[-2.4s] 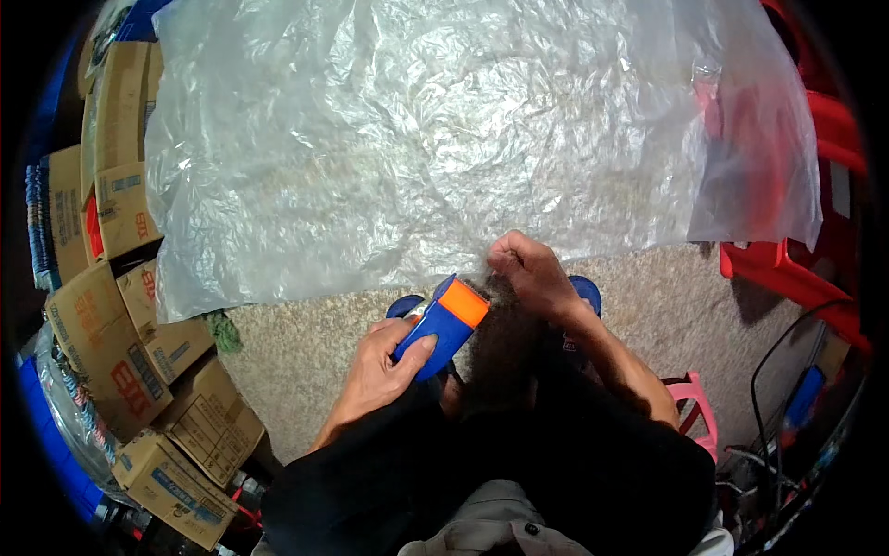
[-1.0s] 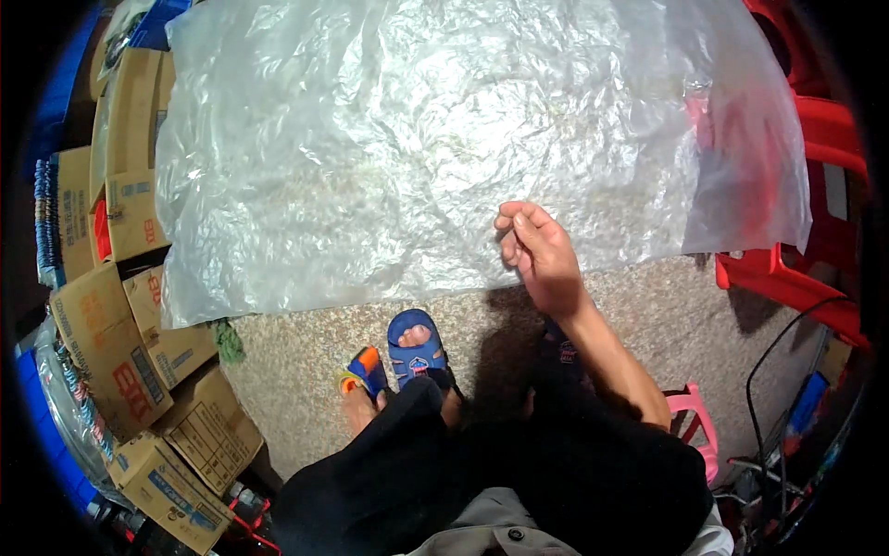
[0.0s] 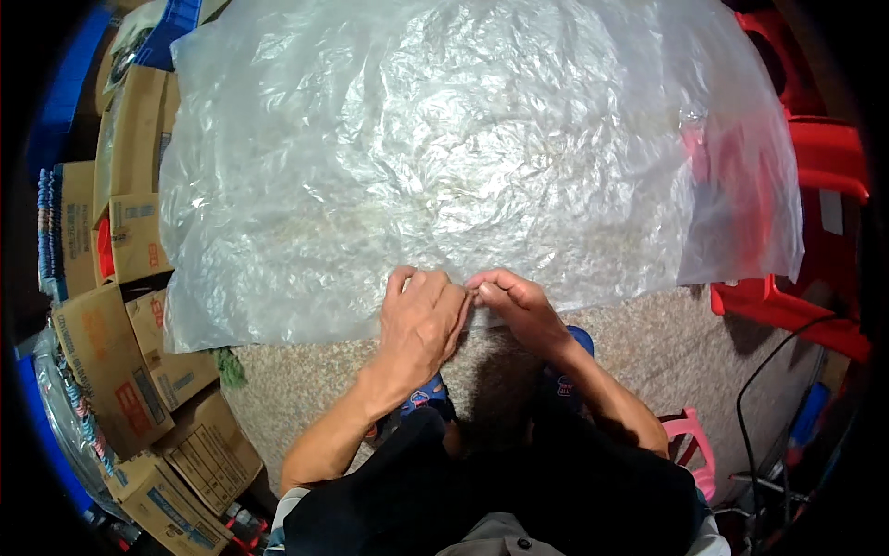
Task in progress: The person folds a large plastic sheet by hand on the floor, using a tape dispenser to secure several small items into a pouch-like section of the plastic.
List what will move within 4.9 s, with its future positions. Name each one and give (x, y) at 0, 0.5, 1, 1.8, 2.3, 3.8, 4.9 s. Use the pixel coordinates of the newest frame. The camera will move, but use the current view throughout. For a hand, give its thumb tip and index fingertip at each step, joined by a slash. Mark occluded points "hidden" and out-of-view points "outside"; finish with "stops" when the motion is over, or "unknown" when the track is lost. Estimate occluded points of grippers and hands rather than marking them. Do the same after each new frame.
strip of clear tape: (471, 292) (481, 283) (488, 284) (461, 193) (474, 176) hidden hidden
left hand: (463, 301)/(460, 302) (473, 306)/(473, 299) (484, 319)/(486, 318) (435, 183)/(443, 187) (459, 158)/(466, 155) (468, 196)/(473, 159) (484, 198)/(469, 161)
right hand: (482, 287)/(467, 287) (499, 268)/(474, 274) (510, 255)/(489, 248) (495, 220)/(485, 198) (497, 219)/(488, 197) (504, 187)/(487, 155) (504, 189)/(494, 154)

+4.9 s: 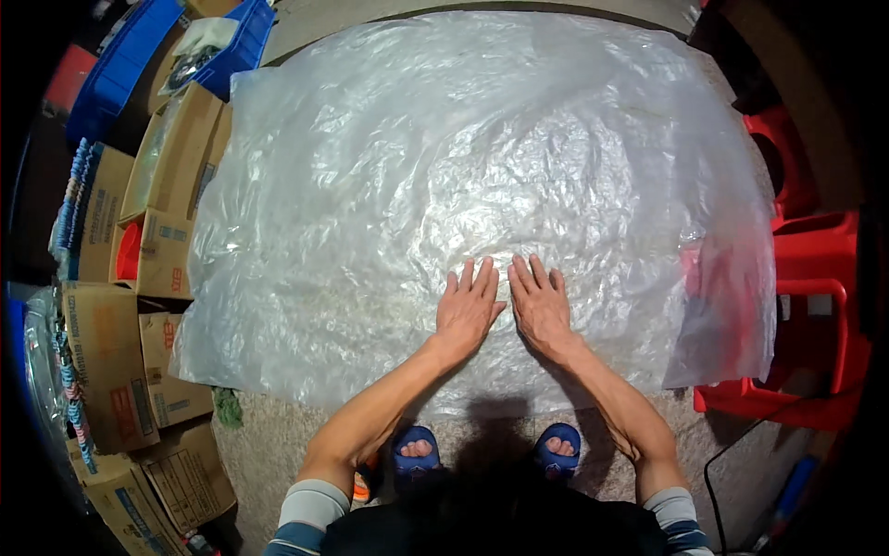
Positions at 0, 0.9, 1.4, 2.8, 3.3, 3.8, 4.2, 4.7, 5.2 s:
large translucent plastic sheet: (479, 208) (479, 208) (479, 208) (378, 289) (435, 277) (449, 267) (383, 319) (376, 325) (362, 332)
left hand: (501, 305)/(493, 270) (492, 303)/(489, 266) (500, 301)/(512, 270) (444, 409)/(446, 384) (456, 408)/(455, 389) (401, 383)/(398, 359) (387, 385)/(372, 367) (369, 391)/(365, 389) (360, 398)/(357, 400)
right hand: (519, 298)/(515, 267) (514, 294)/(517, 263) (528, 294)/(529, 262) (543, 267)/(541, 261) (695, 310)/(715, 299) (681, 331)/(701, 315) (585, 342)/(589, 320) stops

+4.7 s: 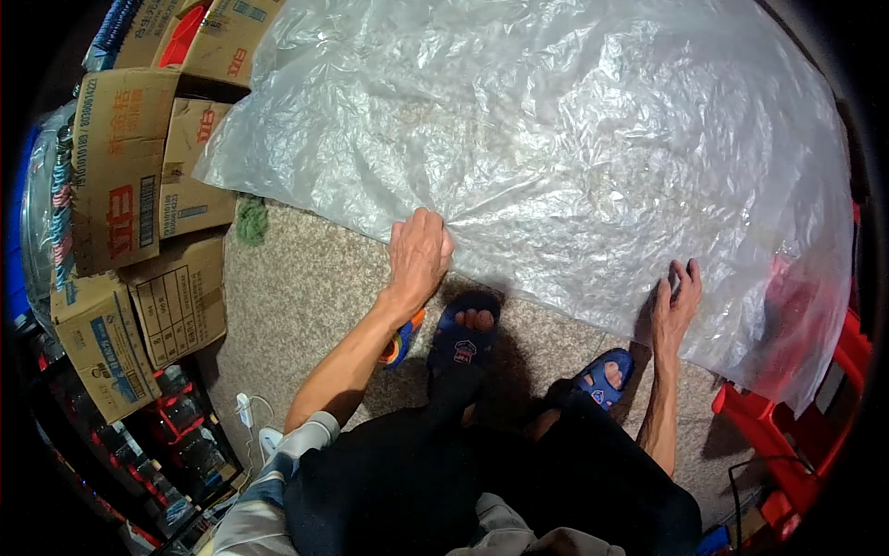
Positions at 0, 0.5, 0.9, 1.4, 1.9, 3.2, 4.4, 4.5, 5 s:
large translucent plastic sheet: (556, 146) (553, 143) (563, 147) (532, 145) (513, 146) (543, 142) (590, 144) (597, 150) (644, 148)
left hand: (440, 236)/(438, 233) (436, 241)/(434, 241) (444, 255)/(441, 254) (450, 266)/(445, 256) (425, 218)/(435, 186) (420, 173)/(425, 161) (513, 190)/(531, 169) (510, 187)/(526, 167) (460, 229)/(471, 208)
right hand: (667, 283)/(678, 265) (667, 284)/(678, 266) (531, 257)/(522, 218) (501, 247)/(500, 208) (509, 244)/(507, 212) (521, 238)/(515, 230) (508, 247)/(506, 237) (510, 247)/(509, 236) (818, 244)/(837, 231)

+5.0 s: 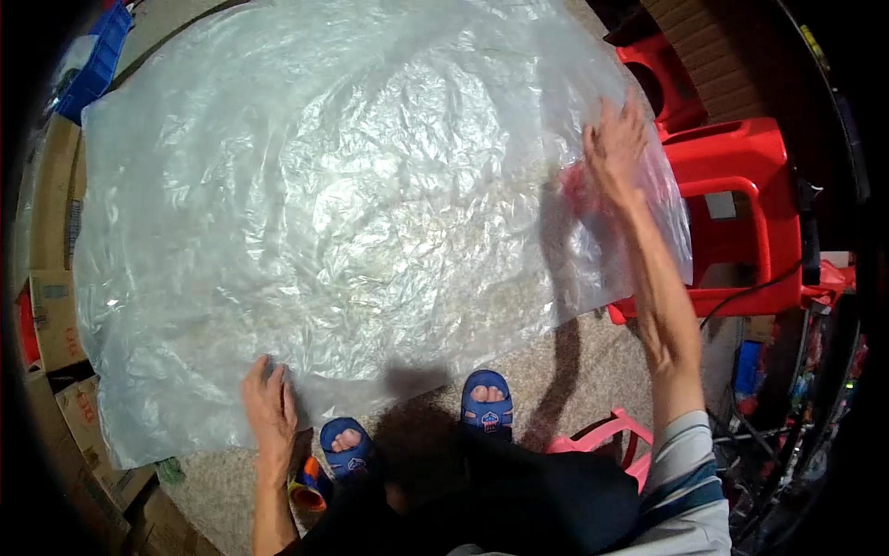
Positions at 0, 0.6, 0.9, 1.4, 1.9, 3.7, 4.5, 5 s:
large translucent plastic sheet: (368, 208) (308, 207) (276, 206) (249, 252) (268, 267) (323, 219) (275, 253) (278, 231)
left hand: (283, 386)/(277, 367) (298, 391)/(291, 371) (322, 392)/(315, 373) (285, 413)/(278, 403) (255, 410)/(265, 408) (126, 296)/(123, 295) (142, 347)/(153, 349) (174, 299)/(177, 304)
right hand: (591, 127)/(602, 97) (531, 153)/(532, 119) (461, 208)/(461, 160) (537, 181)/(540, 155) (562, 180)/(558, 171) unknown

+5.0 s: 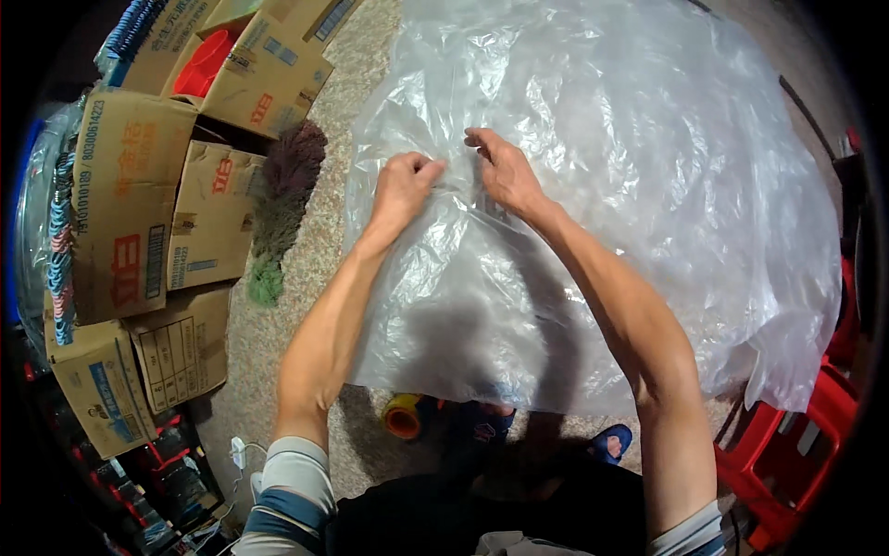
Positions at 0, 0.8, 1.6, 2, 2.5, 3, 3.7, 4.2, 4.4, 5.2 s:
large translucent plastic sheet: (590, 202) (575, 206) (570, 211) (574, 213) (569, 216) (570, 217) (573, 208) (560, 202) (560, 202) (538, 211)
left hand: (435, 164)/(428, 168) (443, 173)/(439, 172) (429, 164)/(431, 153) (398, 132)/(362, 123) (389, 139)/(387, 144) (382, 142)/(379, 148) (373, 146)/(375, 148) (350, 141)/(355, 145) (340, 161)/(357, 166) (313, 140)/(306, 136)
right hand: (484, 157)/(469, 134) (467, 160)/(457, 149) (455, 160)/(463, 163) (464, 159)/(467, 165) (464, 159)/(465, 166) (477, 156)/(476, 161) (488, 157)/(485, 165) (503, 147)/(495, 163) (494, 149)/(488, 173) (527, 277)/(521, 257)

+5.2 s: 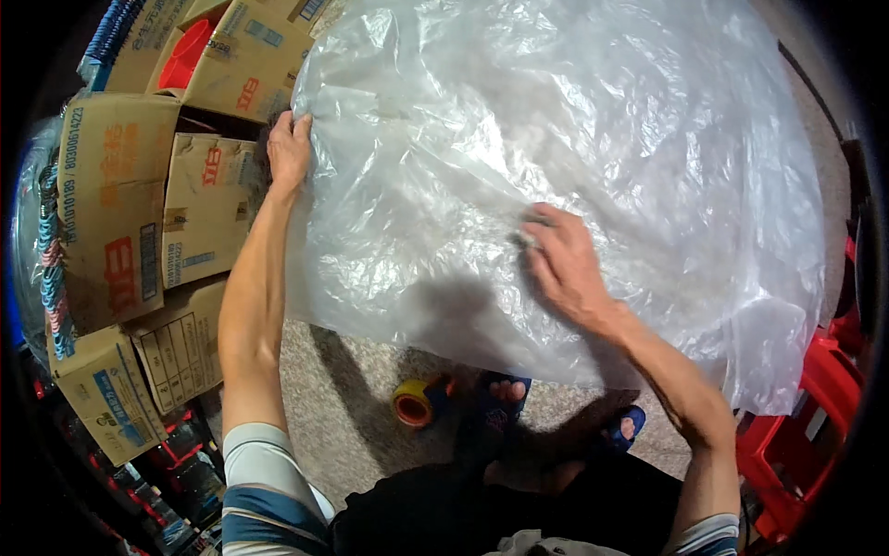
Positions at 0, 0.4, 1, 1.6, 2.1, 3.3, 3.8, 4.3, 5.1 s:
large translucent plastic sheet: (549, 181) (557, 183) (574, 200) (587, 213) (577, 220) (595, 232) (586, 233) (587, 232) (594, 228)
left hand: (308, 118)/(302, 115) (449, 239)/(444, 188) (472, 251)/(472, 201) (494, 257)/(488, 224) (510, 315)/(519, 296) (494, 301)/(482, 258) (458, 288)/(444, 242) (500, 299)/(503, 258) (458, 239)/(443, 204)
right hand: (540, 251)/(533, 229) (652, 242)/(655, 216) (643, 290)/(657, 247) (665, 291)/(678, 254) (625, 314)/(623, 294) (664, 289)/(670, 263) (595, 364)/(590, 333) (547, 303)/(555, 262) (547, 306)/(561, 262)

